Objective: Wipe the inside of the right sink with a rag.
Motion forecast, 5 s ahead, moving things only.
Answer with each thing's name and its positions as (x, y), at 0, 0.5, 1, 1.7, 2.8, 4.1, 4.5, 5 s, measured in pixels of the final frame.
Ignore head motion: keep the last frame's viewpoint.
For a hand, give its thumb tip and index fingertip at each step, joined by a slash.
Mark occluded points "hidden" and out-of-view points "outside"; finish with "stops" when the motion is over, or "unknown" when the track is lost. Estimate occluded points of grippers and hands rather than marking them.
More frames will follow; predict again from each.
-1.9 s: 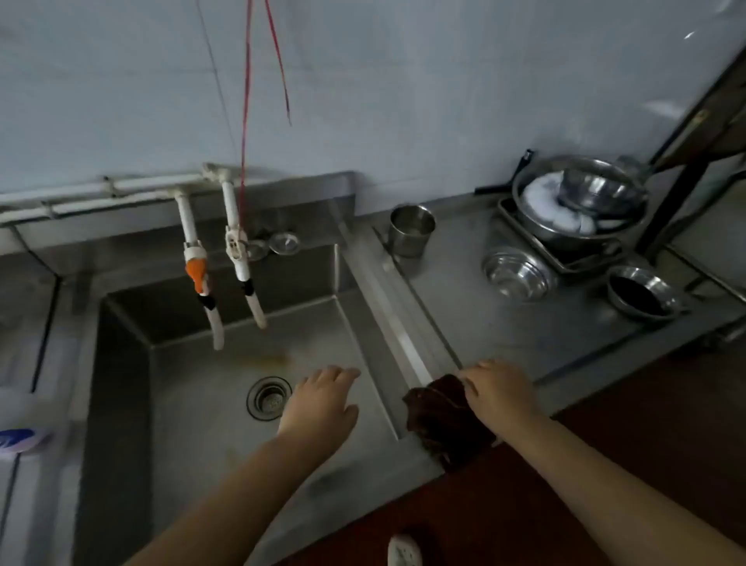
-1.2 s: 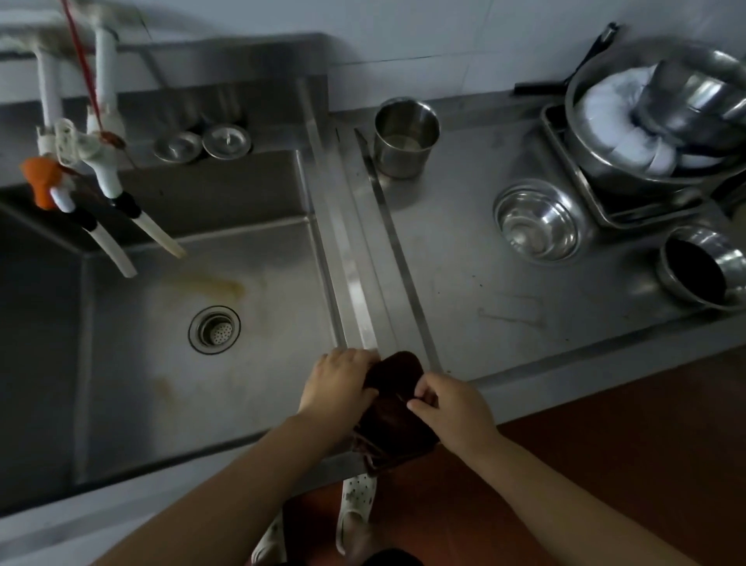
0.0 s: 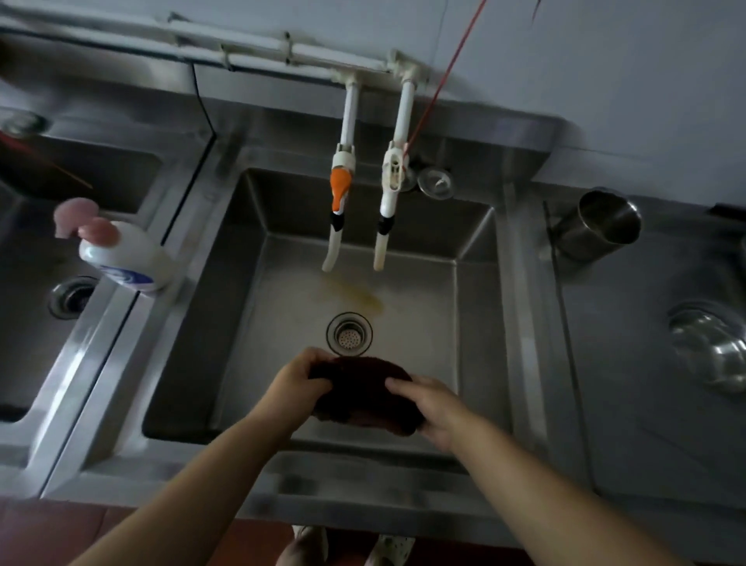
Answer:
dark brown rag: (364, 394) (408, 383) (359, 391) (287, 332) (255, 369) (293, 258) (301, 274) (321, 265)
left hand: (325, 387)/(337, 370) (224, 353)/(235, 340) (187, 356)/(201, 336) (206, 329)/(208, 335) (205, 321)/(201, 339) (265, 345)/(274, 316) stops
right hand: (382, 383)/(379, 381) (414, 376)/(421, 382) (365, 405)/(356, 378) (278, 357)/(269, 333) (248, 396)/(231, 381) (274, 269)/(268, 249) (290, 289)/(287, 268) (311, 280)/(309, 260)

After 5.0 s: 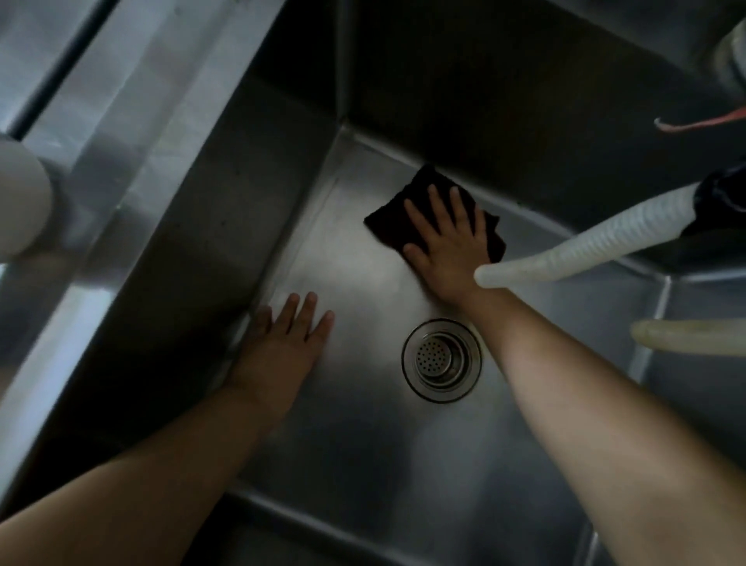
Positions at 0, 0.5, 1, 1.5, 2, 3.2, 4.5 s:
dark brown rag: (434, 222) (403, 280) (544, 268) (499, 322) (526, 343) (501, 419) (304, 422)
left hand: (295, 353)/(330, 301) (294, 359)/(331, 304) (295, 378)/(332, 306) (344, 379)/(391, 337) (378, 382)/(423, 344) (376, 395)/(415, 338) (247, 405)/(259, 361)
right hand: (408, 245)/(413, 203) (377, 306)/(372, 263) (504, 271)/(516, 229) (471, 341)/(476, 298) (494, 362)/(494, 320) (464, 440)/(477, 393) (283, 471)/(260, 426)

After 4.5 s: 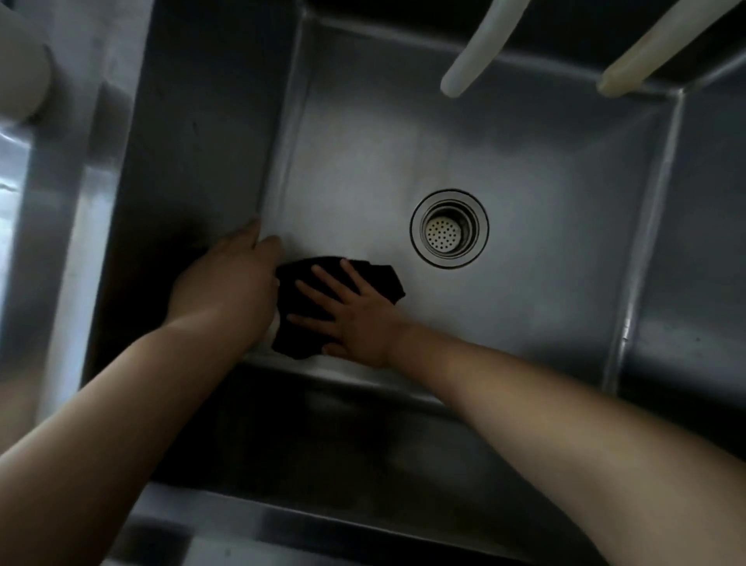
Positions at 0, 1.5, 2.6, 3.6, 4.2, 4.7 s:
dark brown rag: (332, 303) (372, 346) (599, 235) (433, 407) (343, 437) (567, 441)
left hand: (271, 273)/(274, 240) (287, 309)/(296, 280) (377, 307)/(418, 265) (268, 305)/(302, 265) (268, 301)/(291, 274) (300, 317)/(326, 292)
right hand: (323, 345)/(295, 312) (369, 385)/(339, 359) (550, 257)/(580, 210) (405, 396)/(429, 423) (312, 415)/(320, 417) (576, 449)/(576, 455)

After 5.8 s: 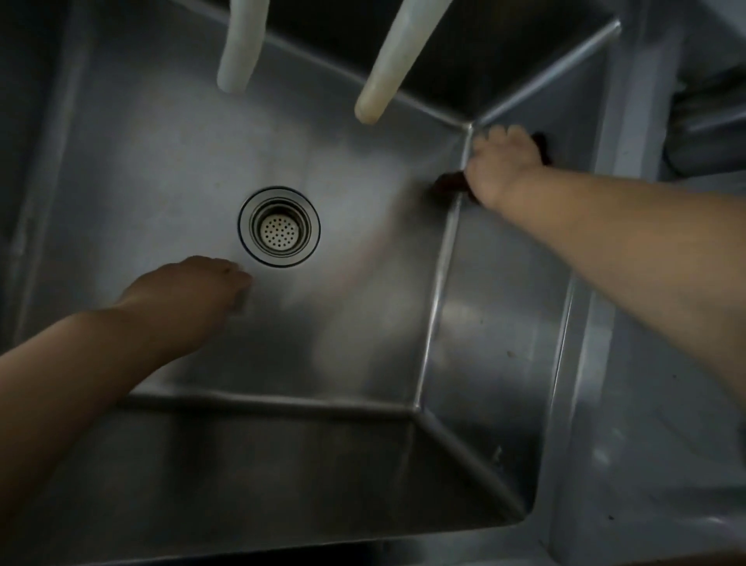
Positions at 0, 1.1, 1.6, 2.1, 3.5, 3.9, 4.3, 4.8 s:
dark brown rag: (484, 169) (482, 189) (455, 169) (413, 171) (307, 235) (272, 227) (278, 224) (269, 231)
left hand: (220, 300)/(246, 285) (257, 283)/(275, 264) (226, 261)/(242, 215) (202, 263)/(209, 184) (234, 258)/(259, 220) (234, 260)/(256, 221) stops
right hand: (475, 164)/(478, 155) (450, 208)/(476, 182) (452, 177)/(456, 165) (396, 188)/(411, 158) (323, 241)/(312, 224) (265, 232)/(268, 227) (273, 224)/(273, 227) (279, 231)/(269, 227)

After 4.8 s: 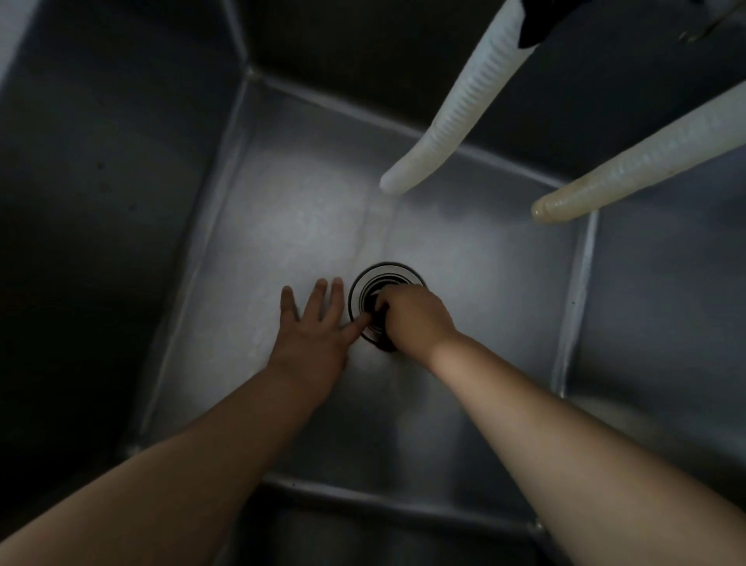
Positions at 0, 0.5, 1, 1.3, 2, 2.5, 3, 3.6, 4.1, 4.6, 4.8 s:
dark brown rag: (380, 310) (426, 276) (340, 291) (416, 212) (376, 290) (312, 366) (487, 301) (366, 479) (254, 527) outside outside
left hand: (347, 344)/(371, 299) (351, 346)/(358, 284) (280, 310)/(285, 262) (271, 317)/(287, 274) (237, 322)/(253, 284) (250, 335)/(270, 287) (254, 343)/(281, 296) (199, 393)/(241, 337) (106, 494)/(177, 426) outside outside
right hand: (392, 311)/(380, 305) (431, 315)/(418, 268) (341, 323)/(324, 274) (409, 240)/(404, 186) (358, 334)/(369, 271) (320, 410)/(285, 383) (478, 344)/(467, 288) (373, 509)/(341, 450) (287, 547)/(232, 486) outside outside

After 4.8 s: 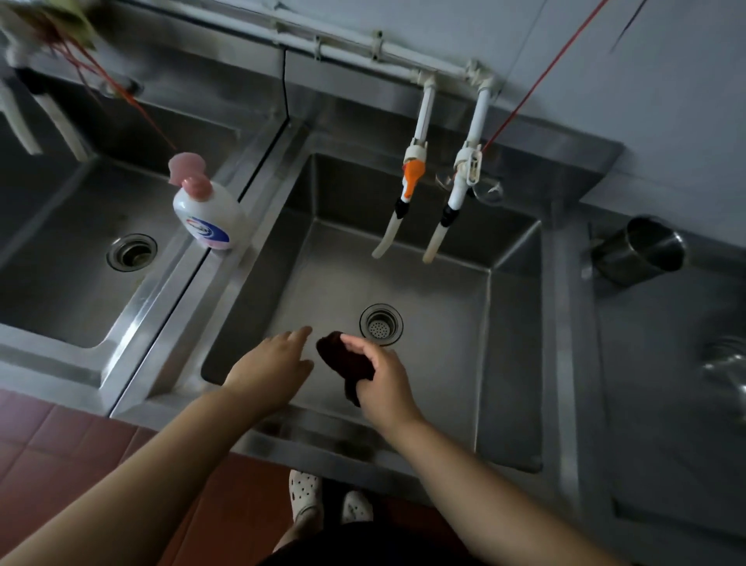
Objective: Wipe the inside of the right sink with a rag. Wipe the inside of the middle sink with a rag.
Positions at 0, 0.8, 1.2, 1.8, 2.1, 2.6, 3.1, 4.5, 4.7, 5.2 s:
dark brown rag: (346, 363) (75, 332) outside outside outside (7, 264) (79, 279) (135, 274) (109, 261) (101, 236)
left hand: (312, 355)/(310, 319) (52, 334)/(49, 318) outside outside outside outside (3, 238)/(32, 231) (51, 262)/(69, 232) stops
right hand: (362, 385)/(339, 340) (109, 351)/(95, 284) outside outside outside (22, 266)/(34, 261) (67, 289)/(107, 269) (98, 292)/(127, 275) (80, 281)/(93, 257) (105, 238)/(110, 228)

